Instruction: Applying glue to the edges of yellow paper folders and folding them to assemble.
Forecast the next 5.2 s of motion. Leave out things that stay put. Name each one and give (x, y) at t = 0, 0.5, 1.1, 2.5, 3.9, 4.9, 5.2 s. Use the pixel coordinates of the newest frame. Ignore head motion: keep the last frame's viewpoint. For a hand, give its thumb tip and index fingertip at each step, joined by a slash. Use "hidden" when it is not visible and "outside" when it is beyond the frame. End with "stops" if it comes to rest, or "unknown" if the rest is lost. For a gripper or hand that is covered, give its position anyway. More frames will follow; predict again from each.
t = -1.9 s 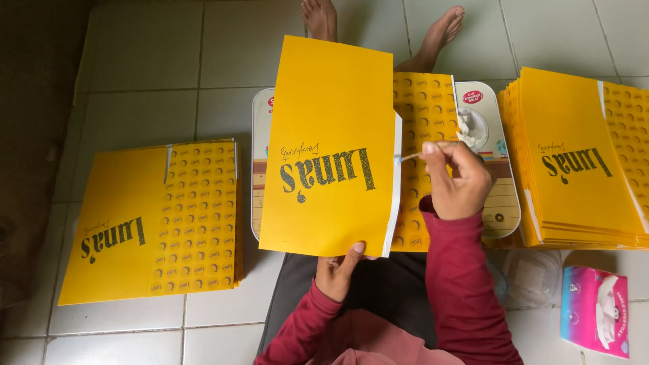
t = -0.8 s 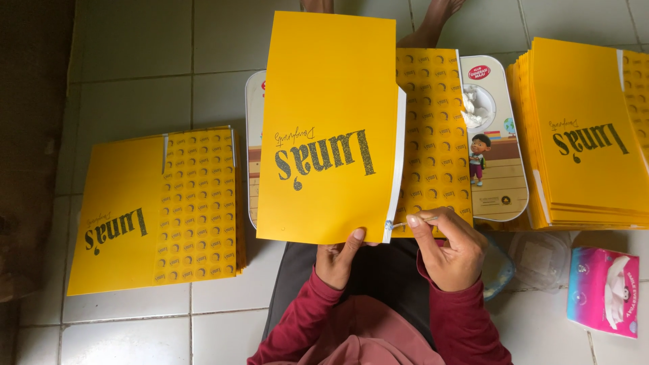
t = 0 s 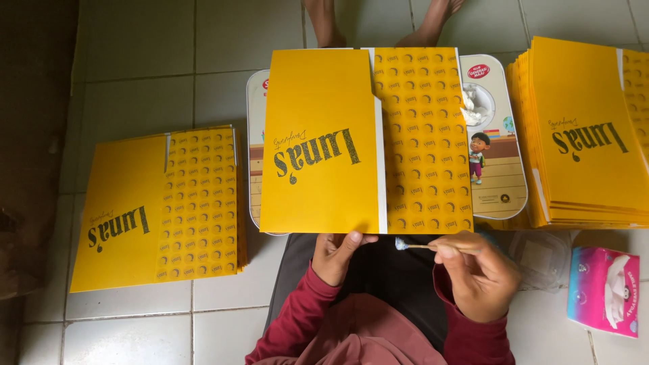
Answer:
thin glue applicator stick: (426, 246) (410, 254) (410, 255) hidden (527, 282) stops
left hand: (357, 236)/(360, 218) (357, 226)/(361, 225) (355, 227)/(359, 228) (352, 231)/(353, 213) (353, 232)/(346, 206) (360, 236)/(355, 215) (361, 236)/(356, 215)
right hand: (438, 248)/(440, 245) (408, 261)/(417, 261) (405, 263)/(413, 263) (624, 298)/(623, 295) (427, 247)/(435, 226) (417, 237)/(425, 220) (416, 236)/(424, 220)

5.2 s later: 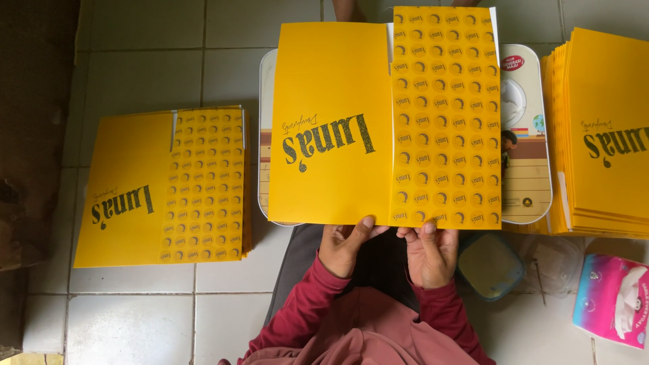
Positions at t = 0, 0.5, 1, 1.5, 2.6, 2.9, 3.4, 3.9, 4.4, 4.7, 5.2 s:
left hand: (371, 222)/(367, 199) (372, 221)/(367, 198) (371, 221)/(366, 198) (370, 219)/(366, 197) (369, 215)/(365, 197) (368, 214)/(363, 194) (357, 216)/(362, 200) (384, 162)/(393, 136) (390, 117)/(388, 102) (386, 122)/(386, 108) (388, 127)/(390, 105)
right hand: (428, 225)/(438, 209) (427, 222)/(437, 207) (427, 222)/(436, 207) (428, 221)/(432, 210) (395, 208)/(387, 212) (393, 204)/(388, 215) (397, 201)/(390, 216) (393, 199)/(388, 211) (391, 200)/(385, 209) (387, 202)/(381, 211) (386, 203)/(380, 209)

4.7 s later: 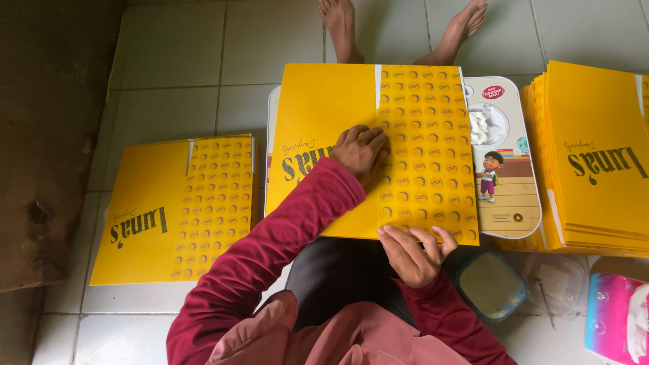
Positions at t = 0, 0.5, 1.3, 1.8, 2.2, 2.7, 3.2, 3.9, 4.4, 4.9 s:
yellow Luna's paper folder: (372, 149) (375, 147) (377, 141) (377, 141) (378, 140) (377, 140) (376, 136) stops
left hand: (383, 152)/(383, 139) (385, 157)/(387, 136) (392, 166)/(392, 132) (392, 168)/(392, 133) (391, 166)/(391, 132) (390, 165)/(391, 131) (392, 158)/(389, 124) (389, 159)/(384, 126) (397, 168)/(386, 124) (398, 167)/(387, 123)
right hand: (383, 226)/(378, 234) (383, 227)/(377, 233) (388, 234)/(375, 229) (384, 233)/(382, 230) (382, 232)/(381, 232) (382, 232)/(379, 229) (397, 220)/(391, 217) (393, 225)/(394, 214) (391, 222)/(391, 216) (482, 130)/(495, 115)

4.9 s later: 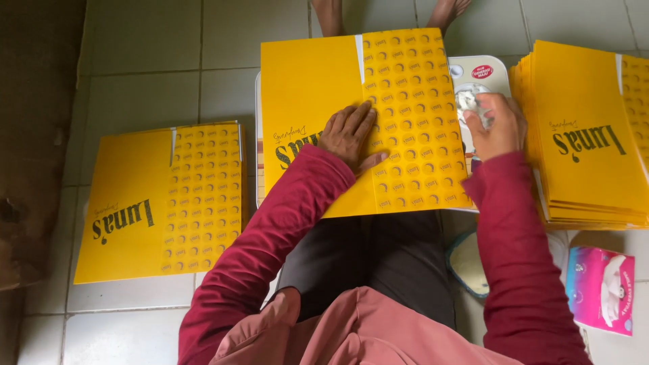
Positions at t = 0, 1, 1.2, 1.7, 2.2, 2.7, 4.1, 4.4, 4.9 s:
crumpled white tissue: (471, 104) (564, 41) (493, 93) (376, 186) (372, 170) (372, 167) (377, 183) (374, 131) (372, 130)
left hand: (385, 154)/(373, 111) (385, 154)/(371, 110) (385, 153)/(370, 111) (384, 154)/(371, 110) (381, 145)/(373, 112) (367, 133)/(372, 118) (364, 128)/(372, 117) stops
right hand: (466, 115)/(478, 100) (609, 45)/(620, 30) (530, 98)/(540, 92) (385, 193)/(376, 186) (380, 174)/(370, 171) (381, 167)/(372, 171) (383, 182)/(383, 182) (378, 135)/(379, 133) (378, 135)/(378, 133)

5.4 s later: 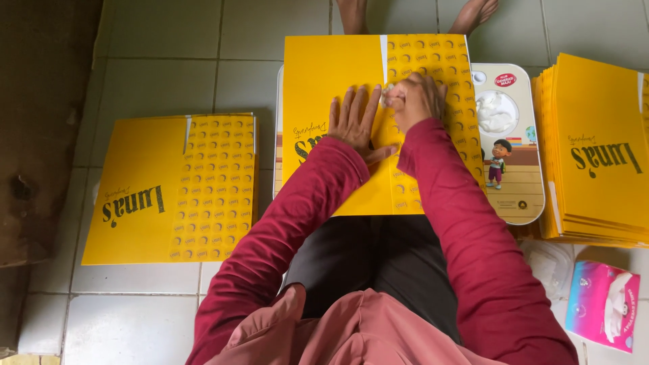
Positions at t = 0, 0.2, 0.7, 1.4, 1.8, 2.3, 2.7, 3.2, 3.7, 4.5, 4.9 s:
crumpled white tissue: (388, 95) (385, 81) (391, 137) (390, 146) (383, 83) (393, 133) (403, 85) (406, 86) (424, 81) (392, 122) (386, 104)
left hand: (393, 150)/(378, 87) (399, 147)/(376, 88) (395, 152)/(378, 91) (395, 158)/(377, 91) (397, 157)/(376, 87) (395, 162)/(385, 94) (398, 160)/(388, 102) (399, 159)/(388, 105) (399, 160)/(387, 106) (396, 163)/(387, 105) (396, 161)/(378, 104)
right hand: (394, 98)/(392, 98) (389, 84)/(392, 86) (396, 140)/(396, 140) (396, 151)/(395, 152) (388, 84)/(389, 86) (397, 137)/(400, 140) (404, 91)/(406, 87) (411, 91)/(410, 90) (429, 85)/(429, 84) (400, 127)/(395, 129) (391, 106)/(393, 106)

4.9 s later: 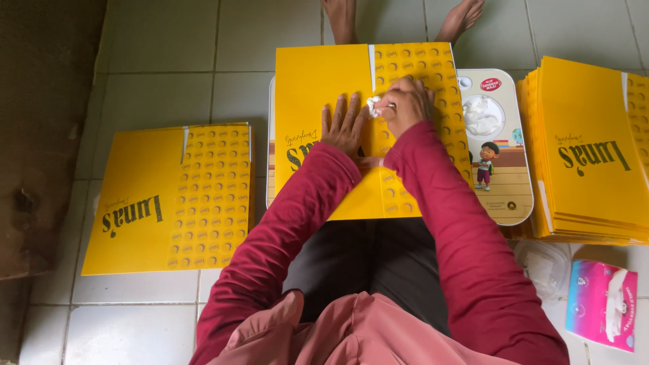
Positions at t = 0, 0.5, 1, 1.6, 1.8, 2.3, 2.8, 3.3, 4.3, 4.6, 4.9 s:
yellow Luna's paper folder: (370, 129) (370, 128) (369, 130) (368, 128) (368, 128) (368, 129) (356, 139) (365, 144) (162, 191) (174, 206) (179, 197)
crumpled white tissue: (376, 106) (381, 193) (369, 104) (371, 129) (371, 124) (372, 132) (461, 101) (468, 121) stops
left hand: (387, 162)/(368, 107) (362, 126)/(362, 104) (354, 129)/(358, 104) (358, 127)/(356, 102) (358, 126)/(357, 102) (356, 129)/(357, 103) (346, 138)/(345, 112) (279, 184)/(256, 157) (71, 277)/(59, 264) (112, 260)/(103, 251) (107, 236)/(83, 229)
right hand: (381, 109)/(382, 109) (390, 194)/(387, 199) (375, 102)/(378, 107) (378, 131)/(378, 134) (378, 127)/(380, 129) (376, 136)/(380, 138) (465, 104)/(471, 93) (496, 135)/(496, 128) (250, 261)/(260, 231) (241, 250)/(248, 226) (249, 247)/(257, 215)

